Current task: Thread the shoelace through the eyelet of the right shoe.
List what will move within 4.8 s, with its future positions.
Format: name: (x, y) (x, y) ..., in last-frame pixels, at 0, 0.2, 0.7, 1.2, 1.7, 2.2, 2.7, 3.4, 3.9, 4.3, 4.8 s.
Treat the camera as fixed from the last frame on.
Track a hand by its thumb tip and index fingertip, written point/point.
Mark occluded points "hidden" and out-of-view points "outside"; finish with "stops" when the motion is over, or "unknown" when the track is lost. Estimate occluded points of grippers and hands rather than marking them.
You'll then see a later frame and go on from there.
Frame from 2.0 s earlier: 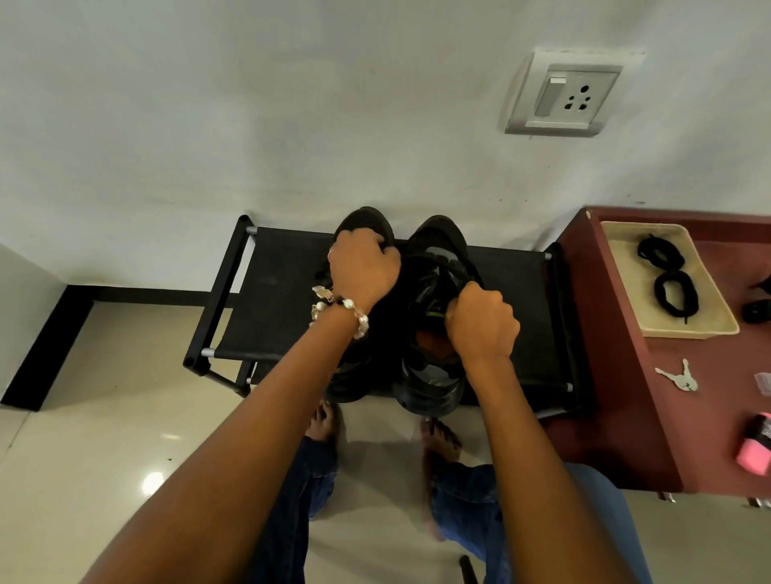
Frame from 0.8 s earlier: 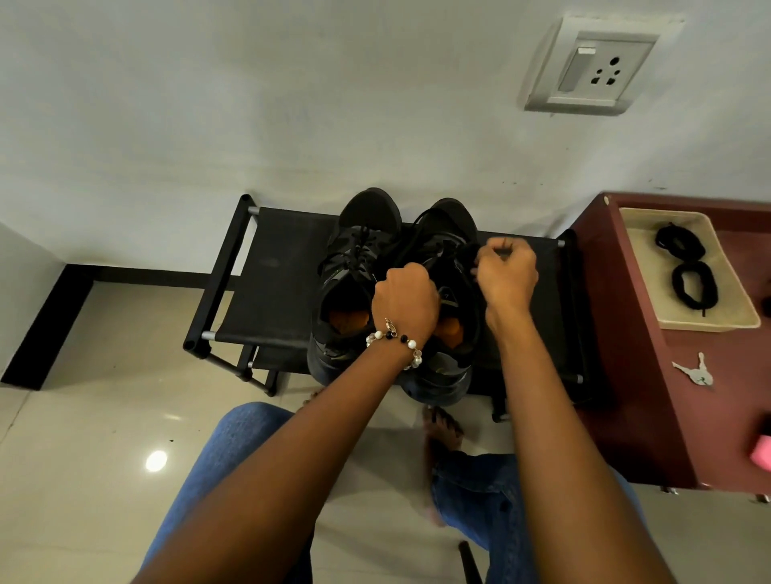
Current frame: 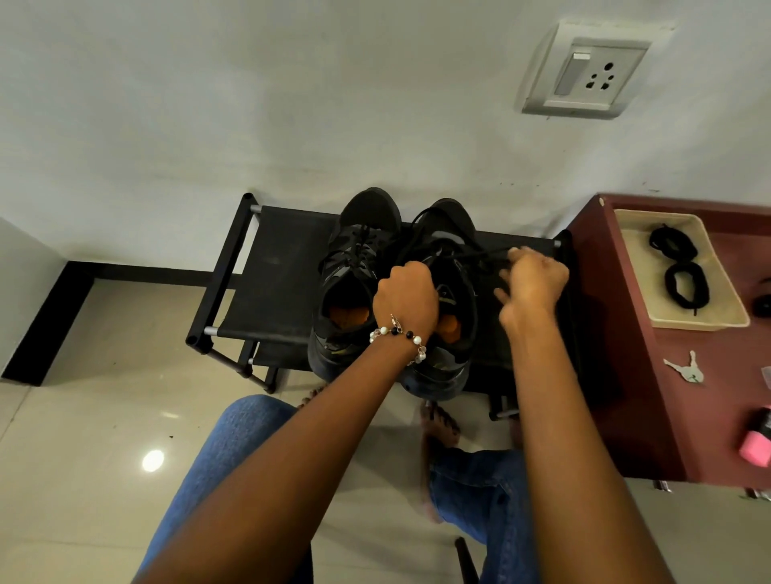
black shoelace: (472, 253) (447, 242) (469, 235) (443, 249) (514, 231) (441, 255) (546, 239) (458, 257) (472, 255) stops
left hand: (418, 271)/(411, 280) (413, 271)/(410, 278) (412, 272)/(410, 280) (414, 270)/(409, 277) (414, 272)/(414, 282) (413, 270)/(411, 277) (415, 274)/(411, 280) (433, 222)/(436, 229) (450, 249)/(449, 240) (444, 264)/(442, 259) (444, 235)/(441, 239)
right hand: (509, 252)/(511, 246) (459, 252)/(458, 235) (491, 225)/(492, 221) (447, 258)/(449, 247) (543, 208)/(548, 204) (447, 264)/(447, 251) (559, 216)/(550, 215) (445, 293)/(471, 283) (478, 276)/(485, 289) stops

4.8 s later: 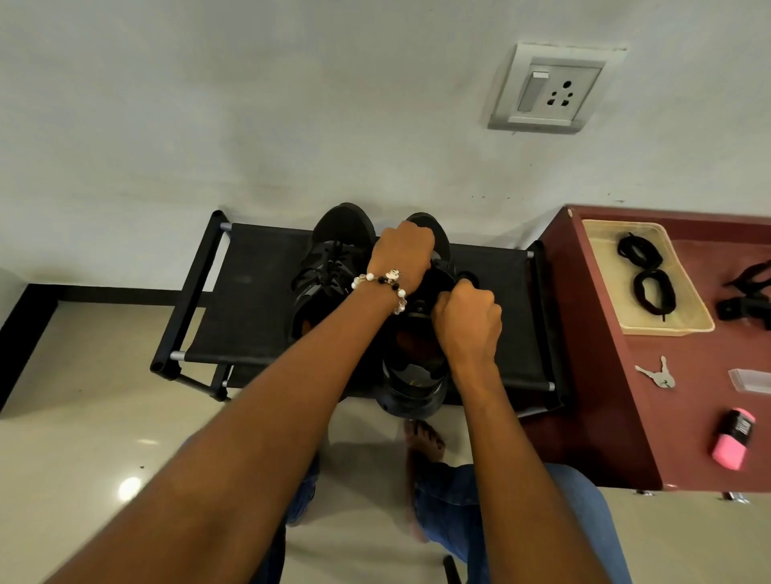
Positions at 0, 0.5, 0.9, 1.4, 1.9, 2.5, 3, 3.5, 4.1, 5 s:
black shoelace: (443, 272) (442, 270) (442, 271) (444, 273) (443, 270) (446, 271) (424, 268) (452, 273) (437, 270) (430, 265)
left hand: (418, 249)/(415, 253) (425, 248)/(421, 254) (424, 266)/(420, 267) (427, 259)/(427, 253) (428, 262)/(425, 259) (432, 274)/(435, 258) (382, 230)/(373, 235) (427, 247)/(423, 253) (430, 248)/(426, 226) (425, 232)/(418, 224)

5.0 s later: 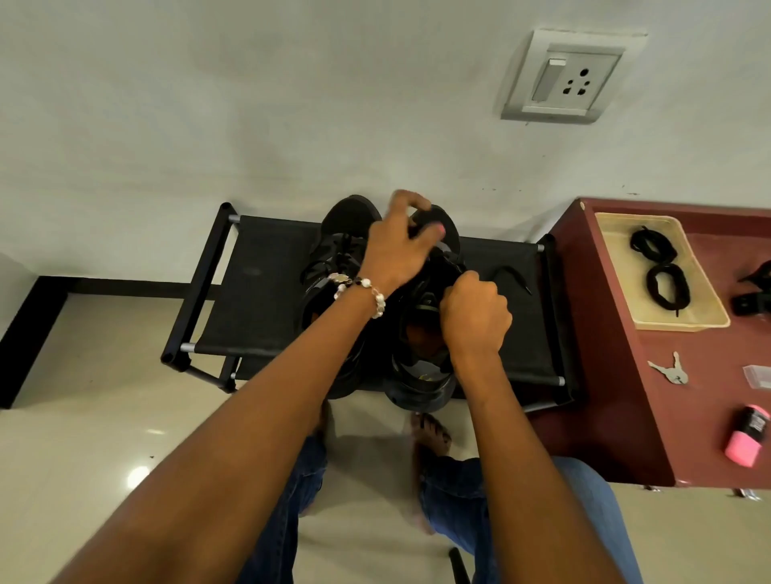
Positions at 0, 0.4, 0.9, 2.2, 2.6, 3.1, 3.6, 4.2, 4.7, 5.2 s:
black shoelace: (441, 258) (454, 260) (423, 257) (454, 264) (413, 245) (426, 255) (423, 257) (441, 254) (419, 250) (432, 247)
left hand: (436, 225)/(429, 217) (441, 249)/(430, 255) (406, 192)/(405, 205) (435, 251)/(425, 249) (387, 213)/(388, 232) (427, 292)/(407, 284) (404, 270)/(400, 279) (403, 270)/(398, 276) (402, 269)/(401, 271) (405, 277)/(402, 273)
right hand: (465, 284)/(469, 290) (472, 286)/(470, 289) (465, 284)/(467, 292) (470, 287)/(467, 291) (462, 285)/(463, 294) (443, 262)/(434, 247) (432, 265)/(431, 247) (464, 244)/(461, 261) (427, 253)/(440, 256) (446, 236)/(448, 246)

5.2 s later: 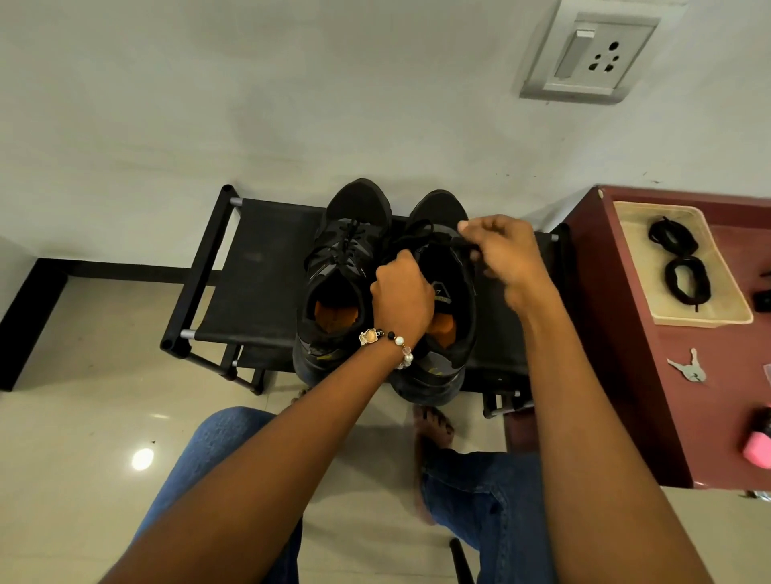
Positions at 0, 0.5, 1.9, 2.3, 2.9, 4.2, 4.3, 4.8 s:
black shoelace: (443, 234) (485, 216) (434, 239) (489, 205) (442, 238) (432, 242) (440, 245) (489, 191)
left hand: (414, 265)/(411, 261) (414, 268)/(409, 246) (417, 271)/(415, 255) (415, 273)/(411, 254) (415, 271)/(414, 256) (416, 266)/(413, 234) (416, 267)/(416, 235) (422, 281)/(414, 241)
right hand: (458, 222)/(460, 233) (525, 192)/(523, 192) (447, 242)/(449, 247) (525, 181)/(507, 184) (447, 243)/(453, 251) (438, 266)/(441, 245) (442, 259)/(441, 257) (521, 129)/(526, 129)

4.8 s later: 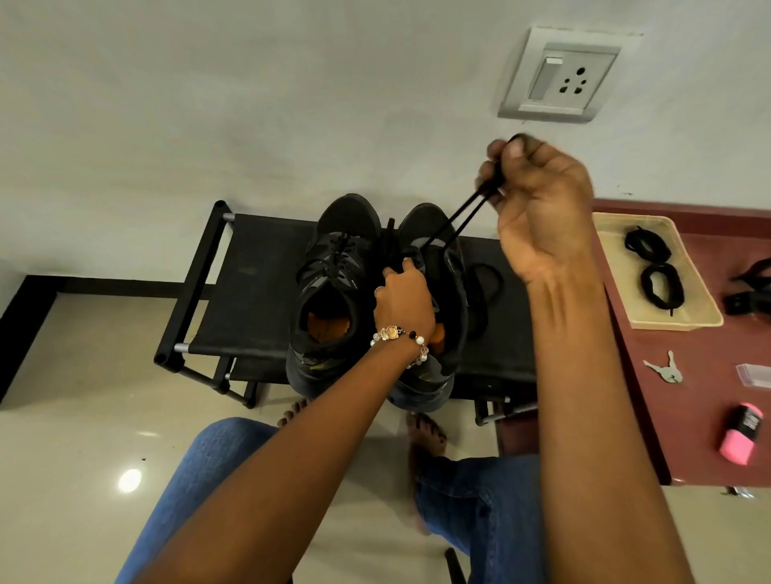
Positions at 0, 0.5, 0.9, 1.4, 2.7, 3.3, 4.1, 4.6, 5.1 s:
black shoelace: (470, 207) (422, 251) (460, 211) (423, 248) (418, 250) (483, 276) (451, 258) (450, 260) (443, 251)
left hand: (411, 292)/(402, 253) (399, 288)/(400, 248) (401, 290)/(399, 249) (395, 287)/(399, 246) (399, 288)/(398, 248) (402, 284)/(399, 247) (433, 250)/(436, 247) (427, 236)/(428, 233) (430, 185)/(433, 190)
right hand: (497, 150)/(500, 150) (434, 253)/(438, 245) (473, 187)/(458, 189) (427, 254)/(432, 242) (426, 247)/(434, 246) (481, 250)/(488, 264) (453, 263)/(474, 277) (452, 296)/(451, 307) (455, 297)/(451, 307)

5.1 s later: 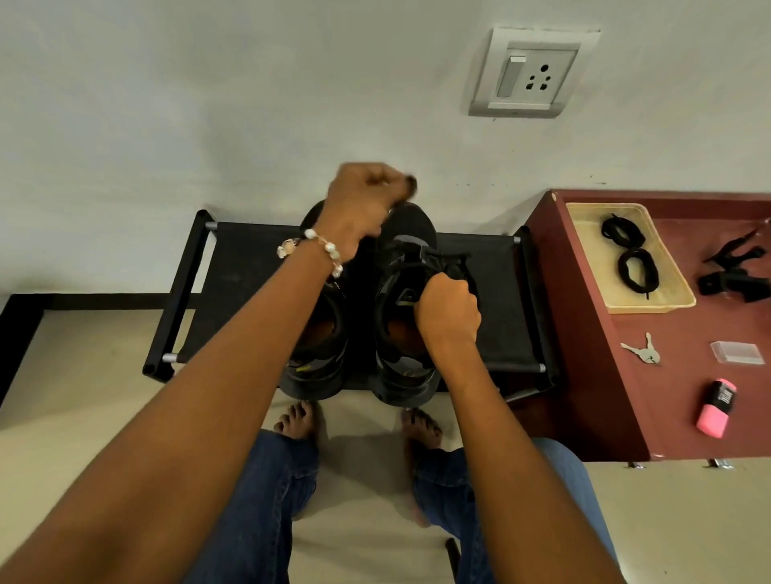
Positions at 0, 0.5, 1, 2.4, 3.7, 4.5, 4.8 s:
black shoelace: (422, 248) (432, 254) (391, 240) (436, 260) (431, 253) (467, 181) (541, 140)
left hand: (405, 185)/(408, 189) (406, 236)/(395, 240) (361, 151)/(365, 151) (405, 237)/(398, 236) (378, 207)/(387, 205) (403, 171)/(406, 209) (406, 135)/(414, 189)
right hand: (437, 293)/(433, 302) (439, 296)/(436, 307) (437, 296)/(434, 306) (438, 294)/(435, 303) (464, 266)/(461, 264) (480, 202)/(467, 193) (576, 162)/(552, 157)

